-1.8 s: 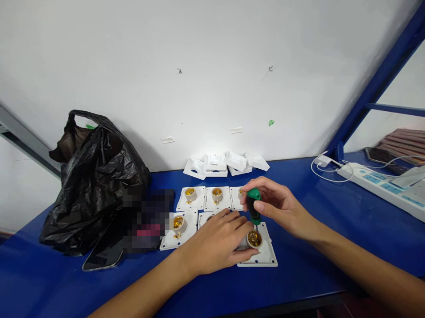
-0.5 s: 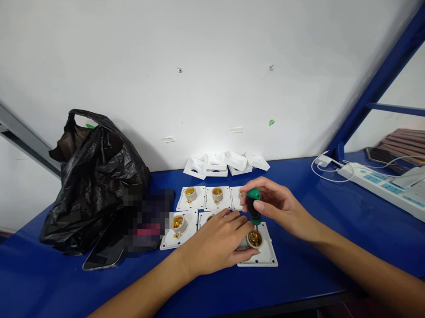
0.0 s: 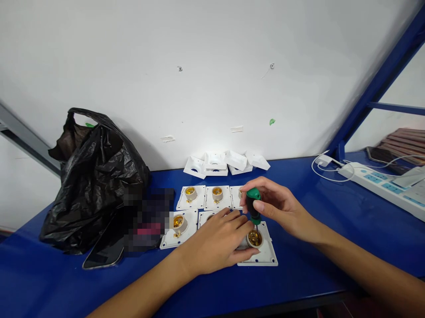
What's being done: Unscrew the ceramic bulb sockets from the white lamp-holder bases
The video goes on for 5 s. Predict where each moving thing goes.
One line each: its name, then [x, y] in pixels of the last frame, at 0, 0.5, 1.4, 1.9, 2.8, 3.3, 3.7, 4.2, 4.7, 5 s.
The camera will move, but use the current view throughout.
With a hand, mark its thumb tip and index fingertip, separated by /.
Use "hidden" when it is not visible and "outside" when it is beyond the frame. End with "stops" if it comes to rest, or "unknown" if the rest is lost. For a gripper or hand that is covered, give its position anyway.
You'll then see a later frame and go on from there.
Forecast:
green and black screwdriver: [254, 208] [253, 208] [252, 208] [251, 208] [251, 209] [251, 208] [251, 209] [248, 216] [249, 214] [249, 213]
right hand: [252, 205]/[242, 194] [251, 204]/[240, 193] [250, 204]/[239, 193] [250, 208]/[238, 195] [249, 208]/[237, 194] [249, 209]/[237, 194] [249, 209]/[237, 195] [248, 223]/[232, 205] [247, 219]/[234, 200] [247, 219]/[234, 200]

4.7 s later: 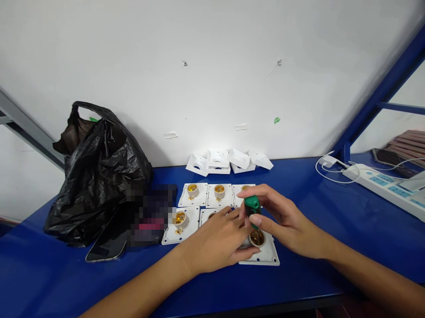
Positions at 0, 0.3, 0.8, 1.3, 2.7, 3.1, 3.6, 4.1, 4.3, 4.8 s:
green and black screwdriver: [253, 213] [253, 211] [253, 211] [253, 211] [254, 210] [254, 210] [254, 211] [254, 213] [252, 216] [251, 222]
left hand: [258, 250]/[253, 234] [258, 250]/[253, 233] [258, 251]/[254, 231] [258, 250]/[254, 231] [258, 252]/[247, 243] [259, 252]/[246, 241] [259, 251]/[247, 240] [258, 253]/[250, 240] [258, 251]/[252, 242] [256, 249]/[251, 248]
right hand: [251, 218]/[238, 198] [251, 217]/[238, 198] [250, 218]/[238, 199] [250, 216]/[238, 198] [250, 225]/[238, 198] [252, 226]/[239, 199] [251, 227]/[239, 200] [252, 229]/[238, 202] [250, 233]/[236, 205] [251, 236]/[231, 208]

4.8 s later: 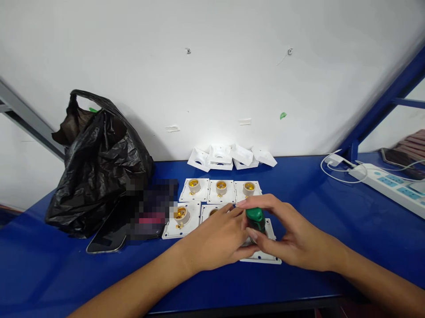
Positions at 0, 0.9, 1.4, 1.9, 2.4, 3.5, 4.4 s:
green and black screwdriver: [255, 221] [253, 224] [253, 227] [252, 228] [248, 241] [257, 217] [272, 202]
left hand: [258, 246]/[252, 245] [259, 248]/[255, 243] [257, 247]/[250, 244] [256, 247]/[254, 243] [258, 252]/[259, 236] [260, 249]/[252, 237] [260, 249]/[257, 227]
right hand: [254, 234]/[235, 206] [254, 237]/[234, 212] [253, 240]/[232, 212] [252, 240]/[231, 214] [253, 246]/[226, 233] [252, 226]/[239, 203] [261, 204]/[264, 180]

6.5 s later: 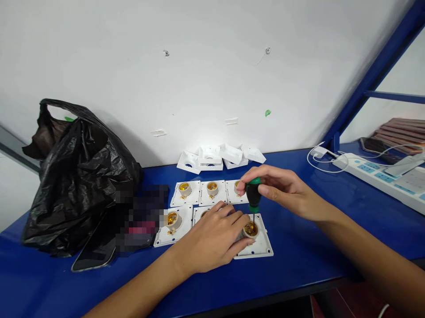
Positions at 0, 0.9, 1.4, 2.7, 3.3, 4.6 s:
right hand: [257, 192]/[245, 185] [257, 193]/[238, 179] [258, 188]/[241, 172] [257, 181]/[241, 174] [253, 192]/[243, 174] [251, 194]/[246, 179]

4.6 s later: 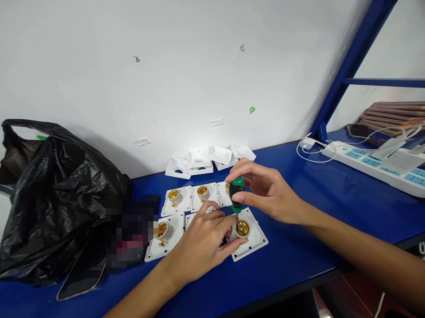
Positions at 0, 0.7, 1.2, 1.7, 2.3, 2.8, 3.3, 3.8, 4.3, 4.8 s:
green and black screwdriver: [236, 197] [237, 196] [236, 197] [238, 203] [266, 146] [276, 146] [282, 141] [266, 164] [264, 161] [258, 168]
ceramic bulb socket with brass insert: [241, 230] [241, 230] [240, 229] [240, 228] [251, 199] [273, 192] [271, 187] [271, 187] [271, 187] hidden
left hand: [246, 238]/[237, 233] [246, 238]/[237, 231] [246, 237]/[237, 230] [246, 235]/[234, 235] [247, 205]/[250, 196] [263, 205]/[282, 202] [244, 204]/[246, 202] [233, 221]/[231, 219] [254, 259]/[241, 230] [251, 257]/[243, 225]
right hand: [234, 199]/[226, 185] [231, 202]/[227, 184] [232, 202]/[221, 187] [243, 200]/[227, 195] [264, 134]/[263, 129] [270, 137]/[269, 132] [280, 132]/[281, 125] [258, 159]/[257, 151] [254, 160]/[254, 148] [252, 171]/[256, 154]

